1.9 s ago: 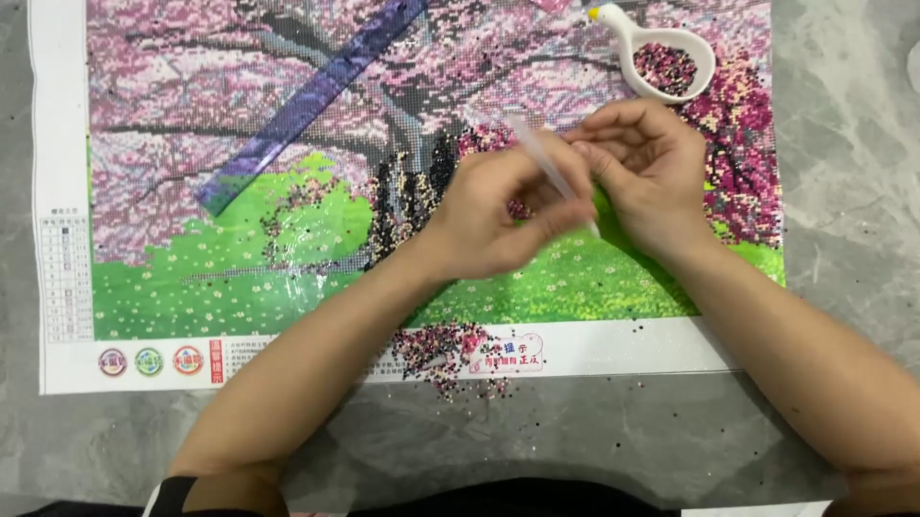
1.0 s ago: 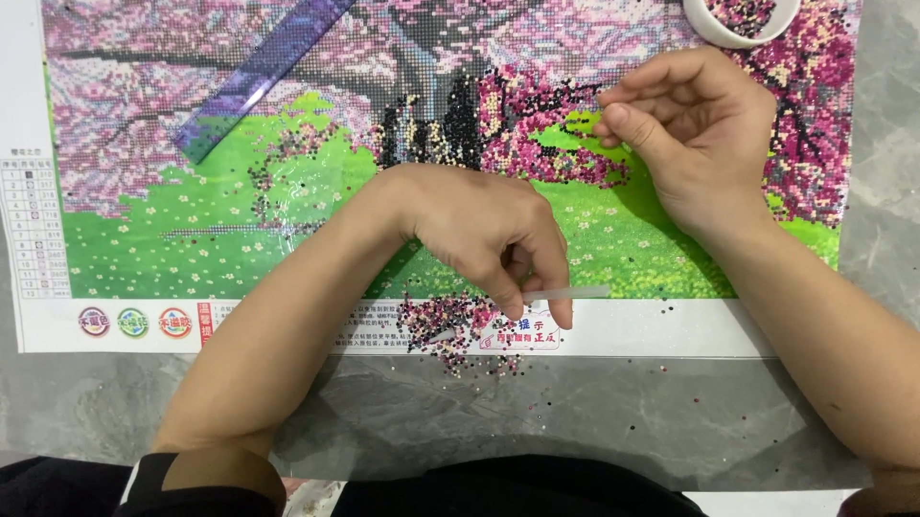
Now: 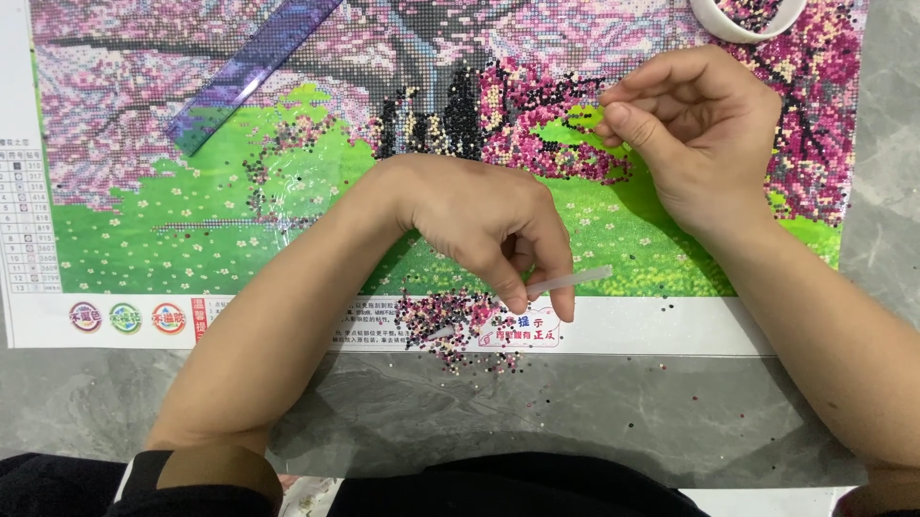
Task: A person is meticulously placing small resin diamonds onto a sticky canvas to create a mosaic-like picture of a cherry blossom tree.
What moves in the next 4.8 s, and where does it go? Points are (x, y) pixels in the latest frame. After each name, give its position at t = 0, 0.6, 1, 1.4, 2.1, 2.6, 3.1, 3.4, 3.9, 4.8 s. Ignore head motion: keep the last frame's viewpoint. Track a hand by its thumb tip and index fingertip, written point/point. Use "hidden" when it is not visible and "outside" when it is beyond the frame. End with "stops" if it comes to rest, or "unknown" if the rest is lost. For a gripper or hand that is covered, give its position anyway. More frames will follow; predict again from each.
translucent white applicator pen: (563, 281) (556, 229) (570, 187) (570, 186) (526, 72) (536, 86) (536, 85) (537, 83) (510, 13) (555, 62)
left hand: (519, 317)/(570, 313) (537, 315)/(589, 300) (564, 265)/(603, 242) (573, 255)/(605, 234) (566, 117)/(557, 89) (575, 133)/(570, 105) (577, 135)/(571, 108) (578, 132)/(572, 105) (556, 34)/(548, 22) (580, 78)/(570, 82)
right hand: (604, 108)/(629, 85) (602, 118)/(624, 97) (651, 76)/(684, 58) (648, 71)/(679, 60) (596, 185)/(629, 161) (597, 182)/(628, 156) (598, 182)/(624, 167) (599, 177)/(621, 171) (674, 92)/(683, 94) (654, 80)/(657, 91)

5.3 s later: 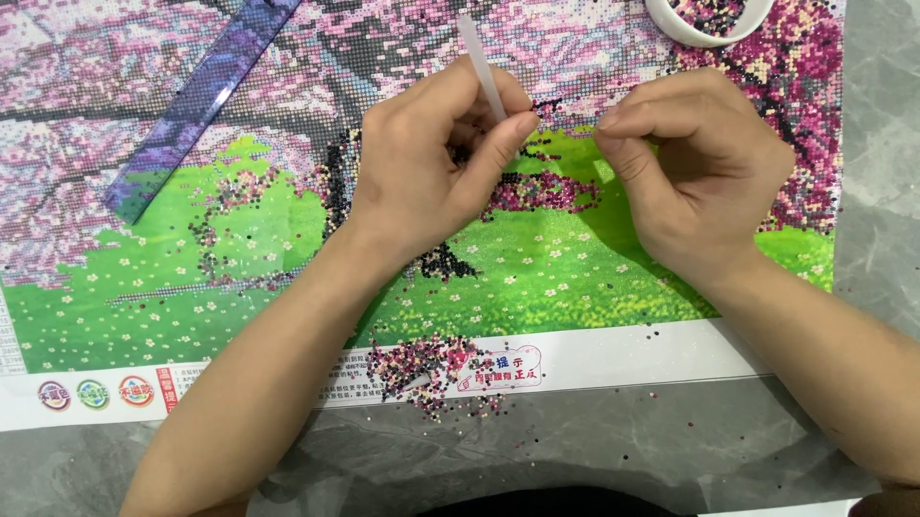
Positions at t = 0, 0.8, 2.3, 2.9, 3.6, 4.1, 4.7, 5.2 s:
translucent white applicator pen: (493, 98) (494, 102) (519, 121) (523, 128) (524, 126) stops
left hand: (526, 116)/(517, 120) (545, 140)/(536, 129) (555, 157)/(539, 151) (554, 159)/(534, 153) (550, 159)/(536, 150) (550, 159)/(533, 154) (555, 161)/(532, 159) (557, 163)/(535, 160)
right hand: (600, 113)/(606, 125) (593, 118)/(598, 131) (586, 127)/(590, 140) (581, 137)/(587, 143) (572, 157)/(560, 195) (547, 169)/(540, 187) stops

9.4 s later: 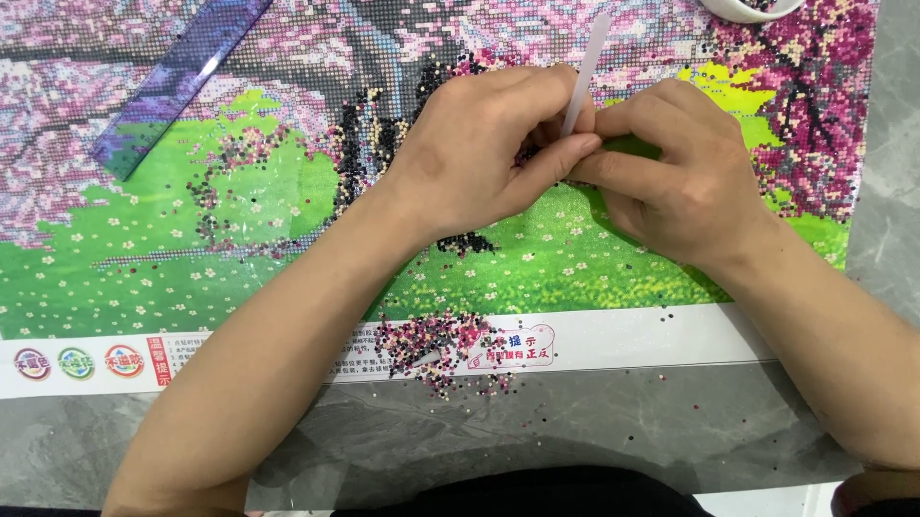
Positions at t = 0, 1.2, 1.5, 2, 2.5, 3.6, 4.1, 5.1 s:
translucent white applicator pen: (581, 90) (584, 95) (579, 94) (585, 93) (586, 91) (588, 90) (586, 88) (583, 67)

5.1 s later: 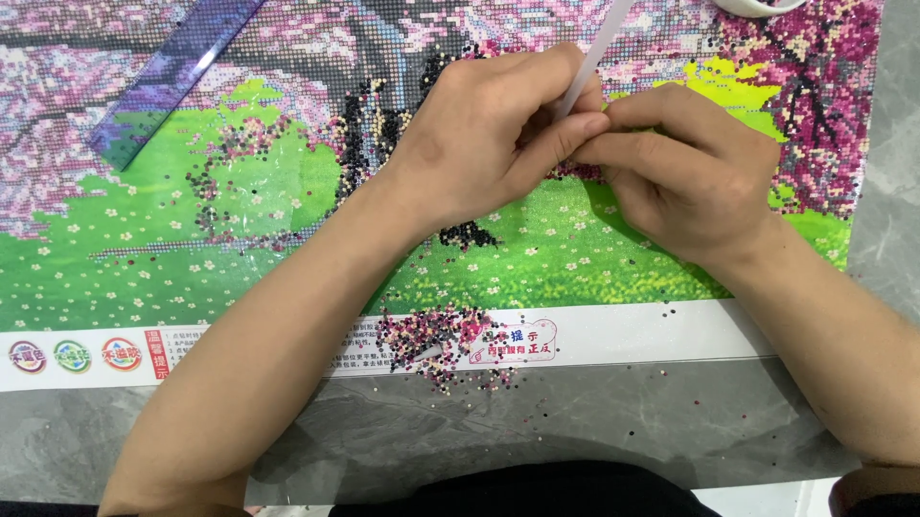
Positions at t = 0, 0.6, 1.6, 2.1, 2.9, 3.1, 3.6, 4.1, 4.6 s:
translucent white applicator pen: (591, 60) (565, 67) (523, 102) (527, 104) (515, 94) (490, 116) (535, 208) (573, 146) (563, 149)
left hand: (599, 114)/(569, 116) (617, 150)/(592, 111) (607, 136)/(612, 124) (604, 138)/(616, 120) (584, 148)/(602, 118) (544, 184)/(549, 150) (641, 279)/(665, 273) (633, 173)/(662, 155) (608, 170)/(629, 163)
right hand: (599, 130)/(578, 148) (581, 137)/(614, 135) (595, 133)/(632, 122) (608, 135)/(637, 127) (607, 137)/(638, 103) (607, 135)/(641, 93) (613, 147)/(643, 112) (622, 165)/(683, 133) (609, 166)/(646, 151)

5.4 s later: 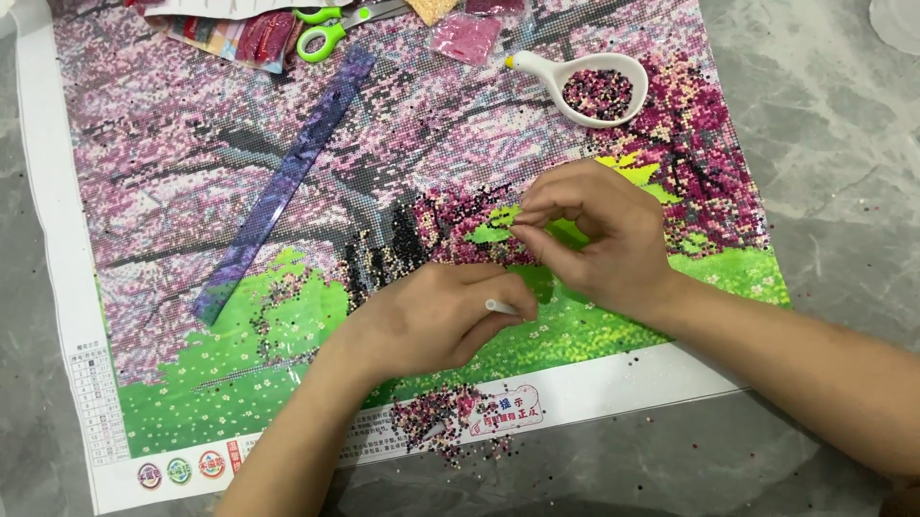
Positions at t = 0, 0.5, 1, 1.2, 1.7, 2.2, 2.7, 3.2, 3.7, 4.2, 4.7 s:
translucent white applicator pen: (506, 309) (509, 308) (469, 306) (458, 313) (417, 254) (425, 240) (428, 242) (428, 249) (431, 249) (433, 248) (419, 223)
left hand: (522, 313)/(532, 310) (523, 314)/(537, 308) (517, 352)/(519, 336) (507, 367)/(501, 343) (485, 284)/(475, 271) (483, 254)/(478, 244) (485, 256)/(476, 249) (486, 258)/(477, 251) (485, 255)/(480, 248) (490, 255)/(482, 245) (477, 245)/(469, 238)
right hand: (522, 222)/(524, 208) (517, 223)/(522, 210) (508, 231)/(521, 214) (509, 235)/(519, 219) (505, 255)/(506, 245) (502, 275)/(508, 250) (505, 270)/(509, 253) (505, 269)/(509, 252) (505, 267)/(510, 250) (503, 269)/(509, 246) (508, 239)/(513, 223)

